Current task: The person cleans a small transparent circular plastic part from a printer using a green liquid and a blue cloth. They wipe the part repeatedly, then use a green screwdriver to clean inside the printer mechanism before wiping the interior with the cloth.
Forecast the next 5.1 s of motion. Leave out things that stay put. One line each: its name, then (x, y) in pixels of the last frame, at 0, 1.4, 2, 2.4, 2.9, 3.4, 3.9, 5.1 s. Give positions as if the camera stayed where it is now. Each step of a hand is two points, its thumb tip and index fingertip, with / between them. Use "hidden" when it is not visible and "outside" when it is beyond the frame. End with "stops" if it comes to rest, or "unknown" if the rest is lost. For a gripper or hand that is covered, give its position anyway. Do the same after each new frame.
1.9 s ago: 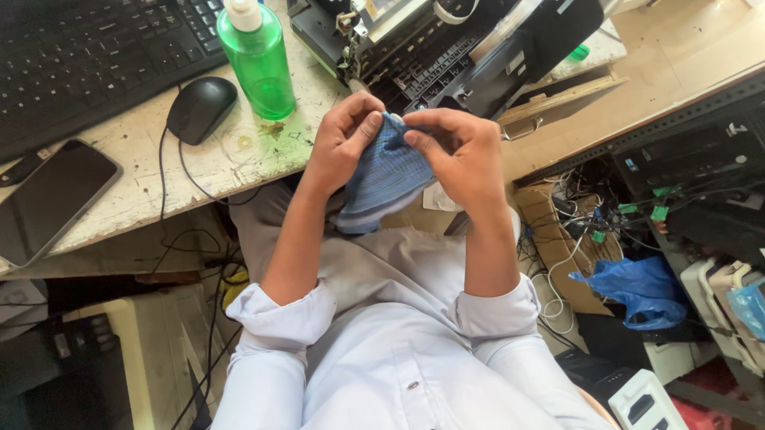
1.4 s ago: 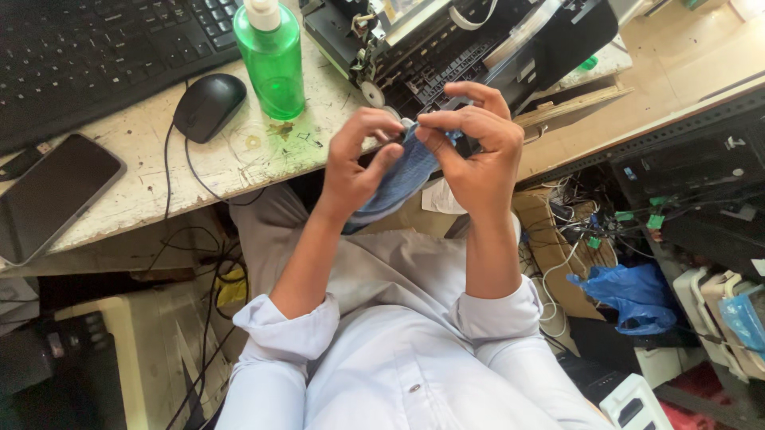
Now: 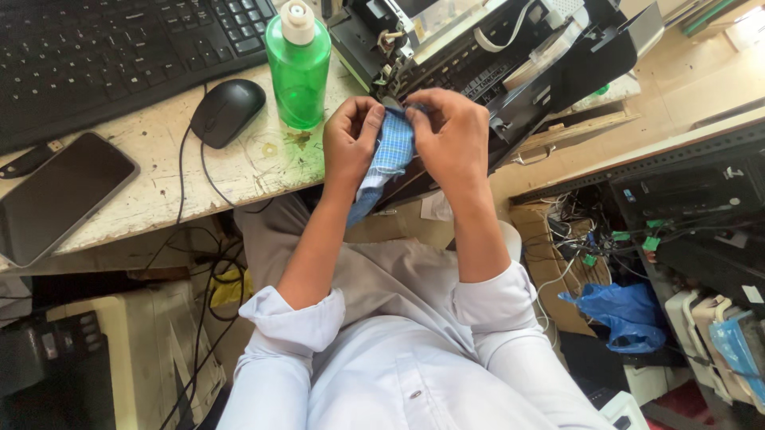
left hand: (381, 108)/(381, 110) (373, 89)/(367, 99) (374, 88)/(367, 99) (374, 88)/(367, 98) (374, 88)/(367, 98) (374, 89)/(367, 99) (373, 89)/(367, 95) (371, 83)/(366, 95)
right hand: (409, 111)/(409, 97) (391, 101)/(394, 94) (387, 99)/(395, 101) (388, 100)/(396, 101) (389, 96)/(396, 99) (388, 100)/(395, 102) (391, 99)/(398, 102) (645, 89)/(657, 72)

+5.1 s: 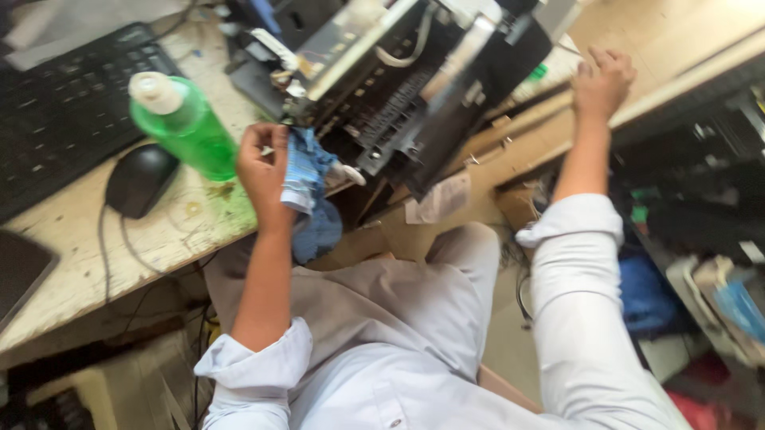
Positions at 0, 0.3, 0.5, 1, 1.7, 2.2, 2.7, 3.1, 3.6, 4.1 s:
blue checked cloth: (307, 185) (306, 186) (305, 190) (309, 194) (311, 202) (310, 200) (308, 195) (312, 198) (306, 196) (309, 187)
green-handled screwdriver: (569, 50) (574, 48) (569, 50) (575, 54) (632, 191) (379, 287) (369, 289) (367, 272) (348, 253) hidden
right hand: (584, 67)/(591, 48) (575, 59)/(579, 53) (572, 59)/(580, 45) (587, 58)/(585, 62) (593, 184)/(591, 178) (379, 258)/(365, 239) (341, 248)/(335, 231) (335, 219)/(334, 200) (324, 194)/(321, 179) (326, 193)/(322, 179)

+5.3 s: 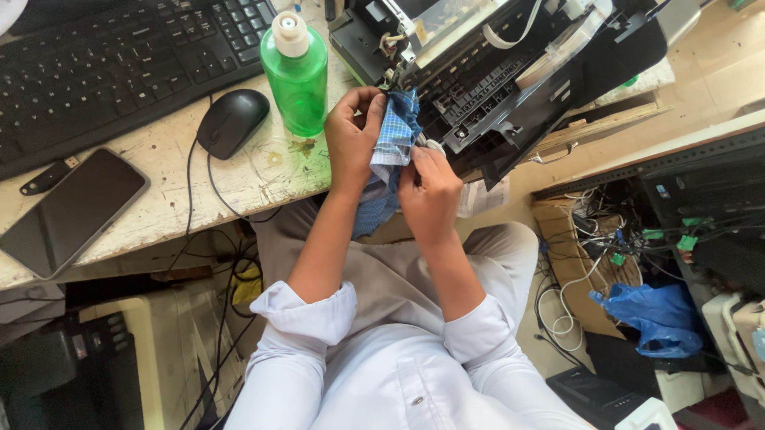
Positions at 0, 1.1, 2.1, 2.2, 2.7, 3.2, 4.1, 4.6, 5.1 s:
green-handled screwdriver: hidden (457, 231) (463, 203) (460, 207) (429, 28) (376, 40) (343, 94) (351, 105) (339, 115)
right hand: (411, 159)/(411, 146) (403, 147)/(409, 136) (412, 128)/(422, 135) (412, 130)/(422, 137) (411, 101)/(433, 90) (398, 94)/(407, 94) (393, 99)/(398, 97) (395, 97)/(400, 96) (396, 100)/(407, 120)

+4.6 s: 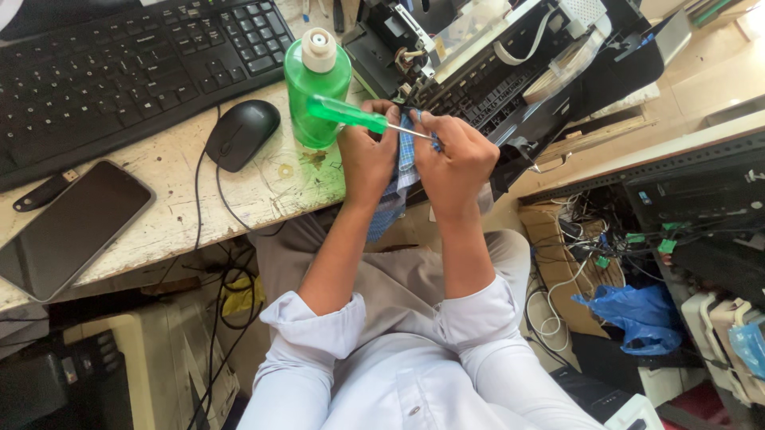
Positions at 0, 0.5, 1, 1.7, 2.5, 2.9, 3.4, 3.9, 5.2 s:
blue checked cloth: (403, 167) (404, 171) (406, 168) (409, 170) (415, 151) stops
green-handled screwdriver: (374, 123) (361, 133) (356, 132) (367, 122) (497, 228) (496, 211) (490, 208) (508, 183) (529, 166)
right hand: (418, 116)/(424, 115) (418, 119)/(430, 139) (417, 124)/(431, 143) (417, 123)/(435, 128) (445, 175)/(464, 181) (445, 155)/(461, 163) (439, 152)/(457, 160) (444, 133)/(460, 141) (455, 130)/(481, 140)

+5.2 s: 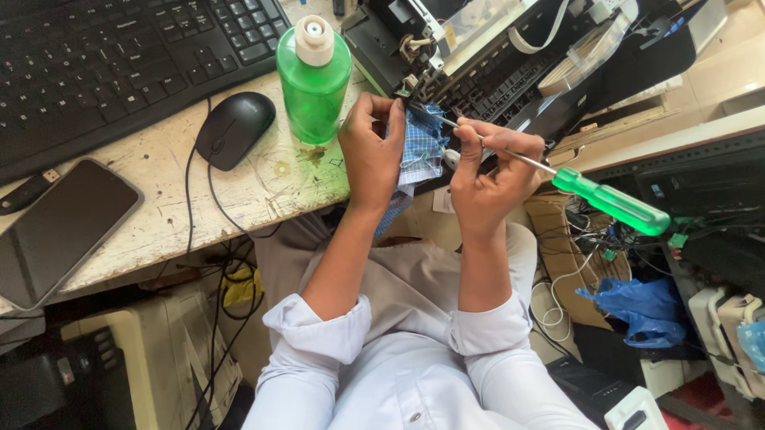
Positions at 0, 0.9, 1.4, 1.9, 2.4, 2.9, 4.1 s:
green-handled screwdriver: (544, 168) (548, 169) (536, 177) (541, 175) (541, 180) (534, 187) (542, 181)
right hand: (463, 128)/(492, 140) (466, 129)/(493, 142) (461, 134)/(488, 147) (468, 135)/(493, 147) (469, 138)/(495, 153) (461, 140)/(490, 155) (468, 138)/(494, 150)

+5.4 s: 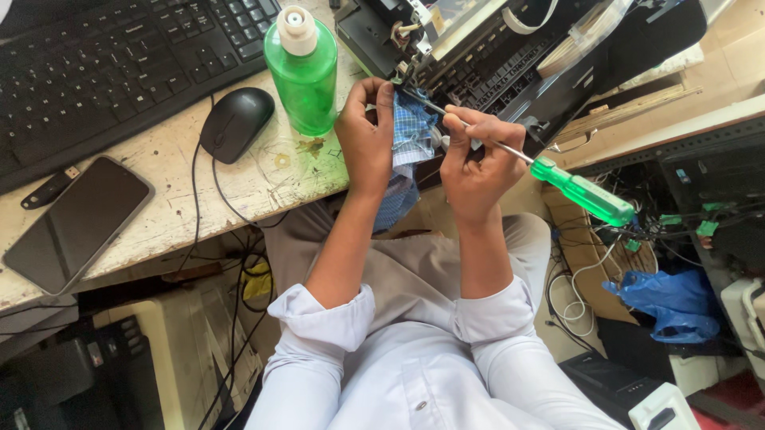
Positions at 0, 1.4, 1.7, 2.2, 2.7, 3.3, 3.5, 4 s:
blue checked cloth: (410, 143) (406, 143) (403, 142) (403, 143) (403, 145) (403, 152) stops
green-handled screwdriver: (524, 158) (539, 144) (522, 152) (527, 143) (524, 144) (506, 164) (505, 171) (497, 176)
right hand: (452, 116)/(477, 127) (430, 98)/(463, 113) (423, 101)/(455, 115) (423, 97)/(456, 110) (423, 98)/(454, 111) (423, 107)/(455, 124) stops

